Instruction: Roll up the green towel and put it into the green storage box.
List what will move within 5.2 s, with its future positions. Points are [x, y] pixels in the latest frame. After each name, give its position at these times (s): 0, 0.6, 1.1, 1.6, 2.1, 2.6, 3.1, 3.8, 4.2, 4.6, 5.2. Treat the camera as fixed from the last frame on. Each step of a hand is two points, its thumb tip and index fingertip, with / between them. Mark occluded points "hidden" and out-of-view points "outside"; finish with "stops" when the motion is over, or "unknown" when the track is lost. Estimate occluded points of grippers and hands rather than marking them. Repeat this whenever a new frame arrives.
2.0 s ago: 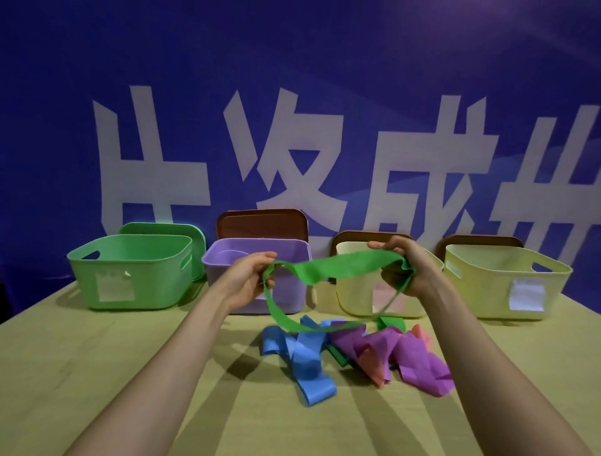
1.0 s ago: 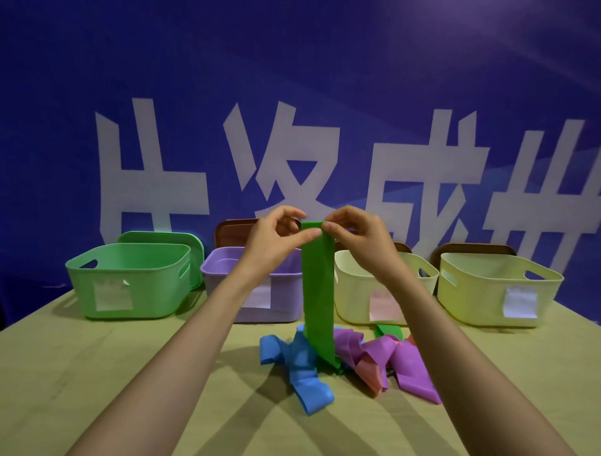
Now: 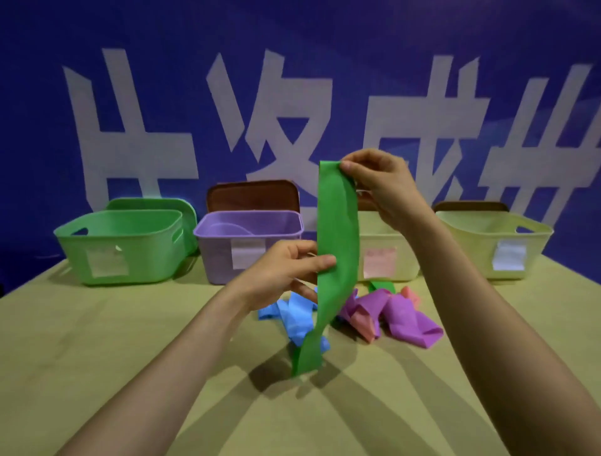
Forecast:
green towel band: [336, 268] [336, 403] [329, 373] [330, 369] [327, 373] [329, 373] [327, 373] [330, 369] stops
left hand: [331, 263]/[341, 258] [312, 300]/[307, 295] [319, 290]/[320, 286] [320, 288]/[323, 290] [319, 291]/[322, 291] [317, 298]/[319, 291] [319, 298]/[316, 288] [320, 302]/[318, 300] [320, 299]/[318, 295] [324, 302]/[321, 294] [329, 308]/[328, 303]
right hand: [340, 166]/[341, 165] [315, 295]/[314, 298] [329, 285]/[323, 279] [328, 287]/[320, 282] [326, 288]/[318, 288] [325, 297]/[321, 291] [325, 299]/[323, 292] [327, 295]/[322, 291] [327, 300]/[323, 292] [329, 291]/[322, 294] [327, 300]/[324, 291]

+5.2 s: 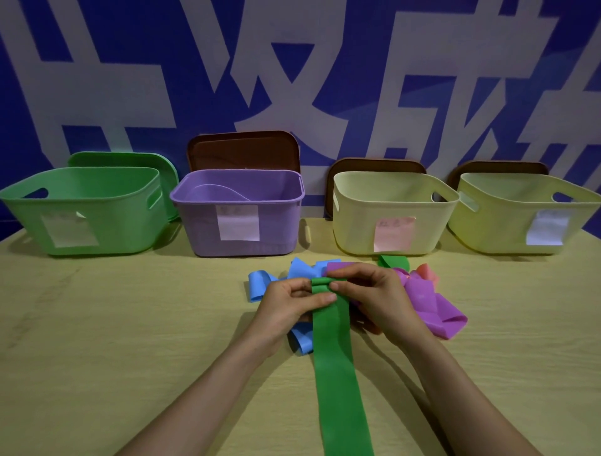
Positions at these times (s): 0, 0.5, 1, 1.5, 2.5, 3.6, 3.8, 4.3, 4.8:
green towel band: [335, 367] [333, 363] [337, 363] [331, 364] [329, 360] [328, 344] [331, 343] [333, 244] [319, 224]
left hand: [335, 295]/[333, 288] [322, 277]/[331, 278] [329, 289]/[331, 282] [323, 284]/[325, 278] [324, 280]/[326, 280] [328, 289]/[325, 286] [329, 283]/[325, 284] [325, 189]/[330, 197] [321, 194]/[327, 183]
right hand: [332, 285]/[329, 274] [333, 275]/[326, 278] [334, 281]/[328, 271] [330, 276]/[326, 279] [333, 291]/[328, 273] [333, 284]/[328, 272] [334, 285]/[331, 272] [335, 194]/[330, 185] [327, 190]/[327, 171]

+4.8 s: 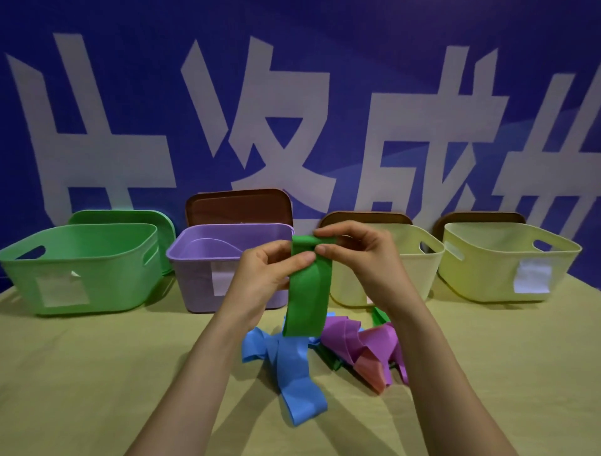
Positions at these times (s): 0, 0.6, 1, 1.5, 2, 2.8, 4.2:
green towel band: [309, 284] [302, 286] [307, 269] [305, 262] [312, 267] [313, 264] [312, 249]
left hand: [311, 255]/[315, 244] [299, 249]/[300, 233] [309, 242]/[301, 225] [301, 242]/[301, 229] [311, 257]/[301, 239] [306, 251]/[298, 229] [296, 244]/[299, 239]
right hand: [315, 252]/[315, 235] [313, 248]/[305, 226] [316, 247]/[312, 228] [317, 253]/[312, 220] [318, 247]/[311, 233] [320, 240]/[312, 236] [310, 260]/[306, 241]

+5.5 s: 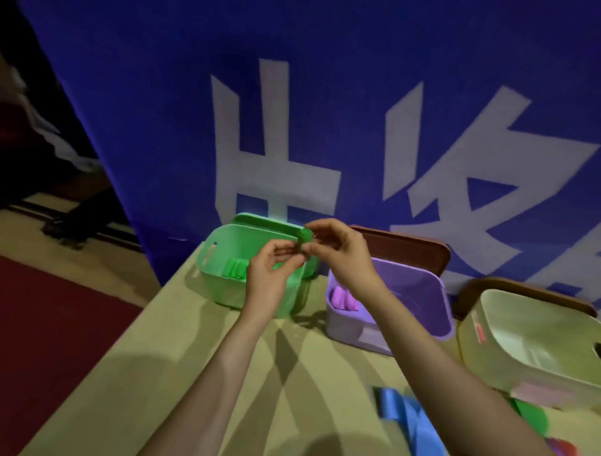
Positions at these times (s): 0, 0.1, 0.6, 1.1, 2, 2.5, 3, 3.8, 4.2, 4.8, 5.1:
green towel band: [305, 239] [267, 228] [262, 266] [265, 272] [269, 266] [262, 270] [255, 273] [249, 270] stops
rolled green towel: [242, 269] [242, 269] [242, 269] [242, 269] [260, 265] [259, 266] [245, 262] [242, 260] [241, 260] [238, 268] [238, 268]
left hand: [304, 260]/[298, 246] [267, 249]/[264, 235] [242, 246]/[250, 249] [229, 262]/[231, 262] [248, 266]/[249, 269] [265, 268]/[251, 268] [249, 270]/[240, 271] [238, 266]/[239, 269] [237, 267]/[237, 270] [230, 251]/[235, 253] [292, 228]/[293, 230]
right hand: [304, 250]/[306, 229] [269, 237]/[277, 217] [263, 260]/[268, 264] [263, 276]/[269, 272] [268, 272]/[273, 266] unknown

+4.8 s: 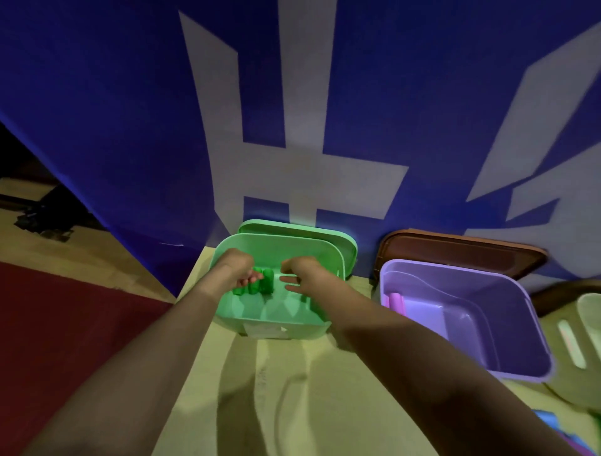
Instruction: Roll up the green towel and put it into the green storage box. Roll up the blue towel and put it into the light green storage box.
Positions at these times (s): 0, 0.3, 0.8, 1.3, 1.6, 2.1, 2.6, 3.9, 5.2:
blue towel band: [549, 420] [549, 420] [549, 420] [518, 446] outside outside outside outside outside
left hand: [246, 270]/[253, 272] [340, 257]/[343, 260] outside [548, 445]/[548, 406] outside outside outside outside outside/[561, 442]
right hand: [285, 272]/[278, 270] [381, 262]/[377, 262] outside outside/[585, 455] outside outside outside outside outside

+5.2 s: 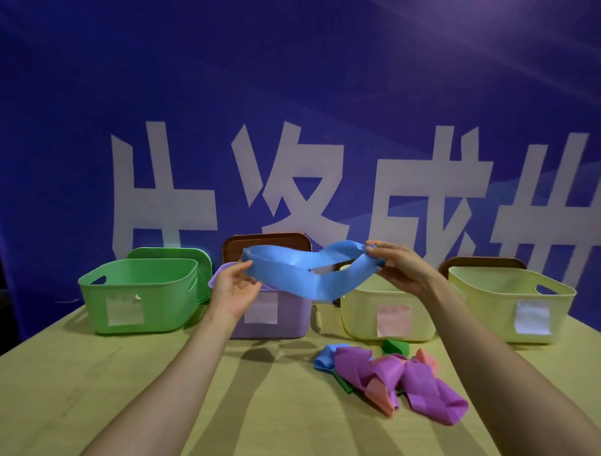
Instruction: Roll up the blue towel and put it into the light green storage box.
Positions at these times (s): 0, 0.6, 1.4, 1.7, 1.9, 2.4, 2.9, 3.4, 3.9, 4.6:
blue towel band: [310, 275] [334, 299] [320, 273] [322, 285] [327, 288] [319, 381] [314, 372] [322, 345] [322, 336] [325, 334]
left hand: [258, 267]/[255, 253] [294, 314]/[286, 304] [327, 222]/[327, 219] [339, 325]/[340, 320] [333, 278]/[331, 264] [320, 283]/[325, 281] [318, 295]/[318, 295] [319, 273]/[326, 279] [320, 271]/[325, 271] [320, 273]/[323, 275]
right hand: [365, 251]/[360, 246] [341, 231]/[340, 227] [323, 207]/[321, 206] [328, 201]/[326, 200] [331, 219]/[327, 219] [322, 279]/[321, 271] [319, 291]/[317, 287] [325, 275]/[321, 274] [332, 267]/[323, 270] [329, 271]/[322, 269]

